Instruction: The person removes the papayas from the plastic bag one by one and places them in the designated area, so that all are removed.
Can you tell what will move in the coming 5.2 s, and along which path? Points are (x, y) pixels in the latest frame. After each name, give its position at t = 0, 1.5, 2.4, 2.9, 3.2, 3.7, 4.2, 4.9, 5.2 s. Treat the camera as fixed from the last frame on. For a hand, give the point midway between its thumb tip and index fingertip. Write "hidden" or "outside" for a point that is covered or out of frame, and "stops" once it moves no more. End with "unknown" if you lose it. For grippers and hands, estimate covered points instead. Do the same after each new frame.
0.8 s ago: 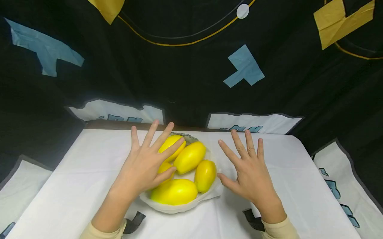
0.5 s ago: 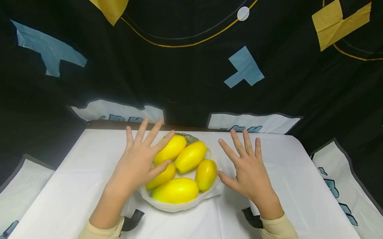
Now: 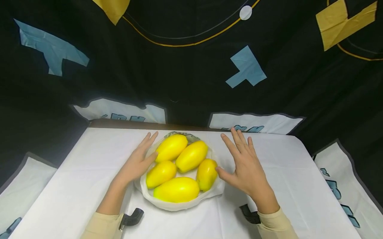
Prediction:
small yellow papaya: (206, 175) (204, 173) (214, 159) (234, 151) (236, 152) (233, 151) stops
left hand: (154, 142) (148, 150) unknown
right hand: (215, 151) (197, 173) (208, 161) (228, 151) (230, 152) (228, 150) (210, 143) (184, 152) (183, 155)

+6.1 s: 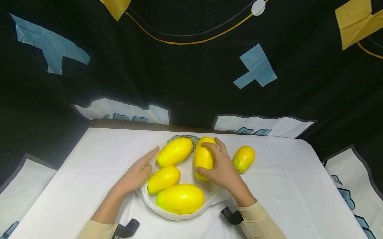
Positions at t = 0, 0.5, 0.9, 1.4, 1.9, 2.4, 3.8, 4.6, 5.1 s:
plump yellow papaya: (205, 159) (220, 155) (235, 153) (249, 155) (259, 157) (264, 163) (265, 167) stops
right hand: (195, 156) (210, 153) (226, 150) (239, 152) (249, 154) (255, 158) (252, 150) (219, 145) (198, 145)

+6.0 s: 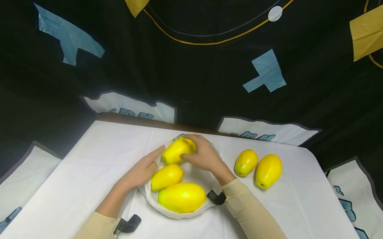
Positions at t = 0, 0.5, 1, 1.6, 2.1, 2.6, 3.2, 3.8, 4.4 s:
long yellow papaya: (179, 151) (179, 151) (182, 152) (188, 153) (194, 156) (203, 157) (219, 157) (240, 156) (258, 159)
right hand: (178, 146) (175, 147) (177, 147) (180, 148) (185, 151) (194, 152) (211, 153) (232, 152) (250, 154)

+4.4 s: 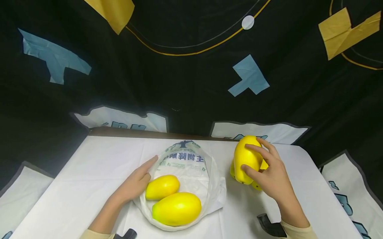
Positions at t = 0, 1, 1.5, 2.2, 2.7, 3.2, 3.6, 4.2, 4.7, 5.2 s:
long yellow papaya: (248, 160) (278, 172) (286, 178) (290, 187) (288, 187) (287, 183) stops
right hand: (240, 156) (269, 165) (276, 170) (280, 177) (278, 176) (279, 174) (275, 169) (255, 159) (235, 154) (221, 149)

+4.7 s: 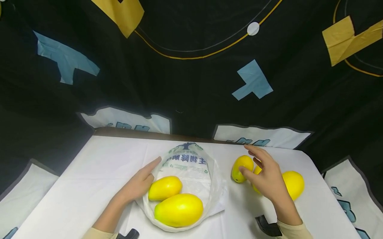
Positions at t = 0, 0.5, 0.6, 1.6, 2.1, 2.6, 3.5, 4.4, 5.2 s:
slim yellow papaya: (165, 189) (165, 189) (165, 189) (165, 189) (165, 189) (165, 188) (168, 187) (187, 174) (215, 169)
right hand: (238, 156) (224, 151) (220, 151) (182, 155) (166, 167) (158, 182) (163, 184) (182, 172) (211, 167)

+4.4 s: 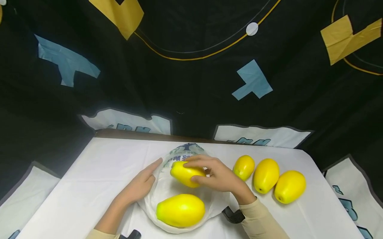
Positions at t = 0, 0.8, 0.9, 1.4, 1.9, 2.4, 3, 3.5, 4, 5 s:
slim yellow papaya: (188, 174) (216, 169) (221, 169) (237, 176) (247, 190) (249, 201) (245, 208) stops
right hand: (183, 172) (212, 167) (216, 167) (232, 172) (240, 184) (240, 195) (236, 187) (211, 179) (185, 191) (172, 209)

